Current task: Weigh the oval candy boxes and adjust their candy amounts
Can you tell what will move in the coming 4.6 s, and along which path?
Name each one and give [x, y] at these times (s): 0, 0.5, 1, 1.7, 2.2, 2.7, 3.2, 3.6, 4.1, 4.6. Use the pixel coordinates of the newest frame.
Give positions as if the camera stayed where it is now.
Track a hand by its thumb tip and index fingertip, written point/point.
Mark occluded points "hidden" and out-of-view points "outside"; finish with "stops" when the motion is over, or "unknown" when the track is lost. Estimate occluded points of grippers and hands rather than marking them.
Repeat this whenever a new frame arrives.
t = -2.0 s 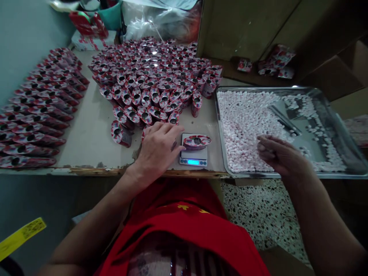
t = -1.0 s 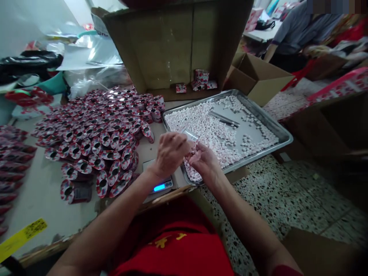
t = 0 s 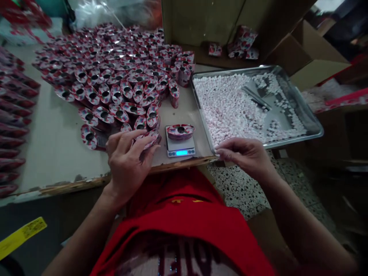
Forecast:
left hand: [154, 147]/[155, 139] [139, 176]/[139, 173] [119, 189]/[121, 187] [161, 137]/[160, 124] [157, 133]/[159, 121] [160, 135]/[162, 125] [163, 135]/[167, 123] [173, 142]/[176, 126] [173, 140]/[177, 127] [169, 138]/[176, 126]
right hand: [220, 151]/[218, 152] [187, 181]/[182, 180] [193, 192]/[191, 192] [187, 132]/[180, 130] [219, 123]/[215, 123] [190, 124]/[185, 125] unknown

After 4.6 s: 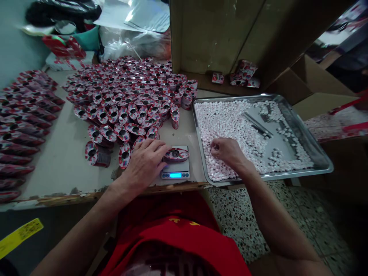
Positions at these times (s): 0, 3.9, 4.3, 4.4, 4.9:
red patterned oval candy box: hidden [60, 78] [117, 103] [158, 134] [176, 158]
left hand: [164, 160]/[171, 149] [60, 72]/[56, 73] [107, 95]/[113, 96] [148, 129]/[153, 130] [157, 150]/[156, 139]

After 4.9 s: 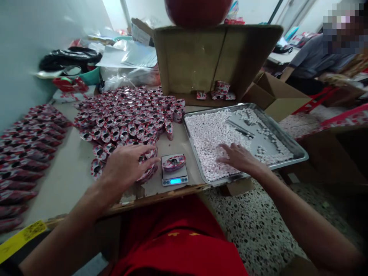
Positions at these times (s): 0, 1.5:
red patterned oval candy box: [174, 163] [182, 160]
left hand: [157, 157]/[155, 149] [182, 161]/[184, 153]
right hand: [217, 156]/[220, 146] [208, 143]/[208, 141]

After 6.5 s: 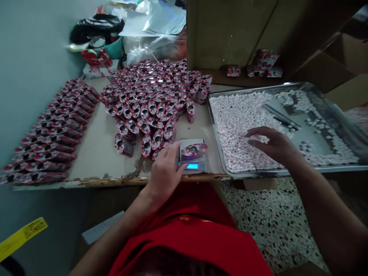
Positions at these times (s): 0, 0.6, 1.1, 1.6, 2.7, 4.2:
red patterned oval candy box: [193, 152] [241, 121] [240, 123] [211, 125] [193, 146] [193, 146]
left hand: [182, 161]/[181, 142] [239, 132]/[246, 132] [237, 132]/[244, 132] [213, 133]/[204, 122] [164, 143]/[163, 133] [158, 142]/[158, 132]
right hand: [248, 140]/[247, 138] [242, 129]/[241, 127] [240, 128]/[241, 125] [252, 125]/[248, 123] [231, 136]/[230, 135] [224, 143]/[221, 142]

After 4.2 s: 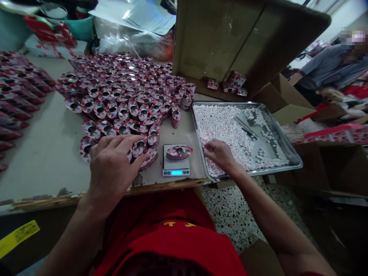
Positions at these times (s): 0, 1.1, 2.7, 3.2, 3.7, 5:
red patterned oval candy box: [179, 153] [179, 154] [36, 60] hidden hidden hidden
red patterned oval candy box: hidden hidden hidden [67, 55] [103, 71] [177, 157]
left hand: [144, 150]/[143, 138] [168, 157]/[172, 145] [52, 62]/[49, 62] [80, 56]/[76, 53] [103, 78]/[102, 63] [149, 160]/[148, 141]
right hand: [206, 150]/[203, 149] [220, 136]/[218, 129] unknown

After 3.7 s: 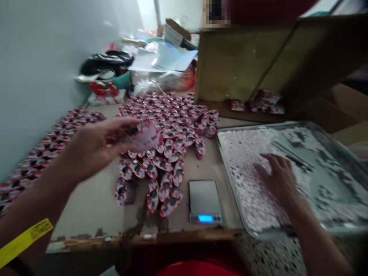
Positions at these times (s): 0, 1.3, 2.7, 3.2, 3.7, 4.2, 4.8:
red patterned oval candy box: [141, 136] [213, 221] [98, 109] hidden hidden hidden hidden
red patterned oval candy box: [124, 192] [124, 192] [124, 192] [124, 192] [120, 191] [215, 205] [209, 208]
left hand: [140, 138]/[139, 121] [180, 221]/[179, 200] [106, 109]/[106, 109] [91, 127]/[95, 121] [126, 194]/[116, 186] [211, 206]/[221, 197] [167, 215]/[170, 205]
right hand: [260, 164]/[262, 156] [289, 183]/[294, 192] unknown

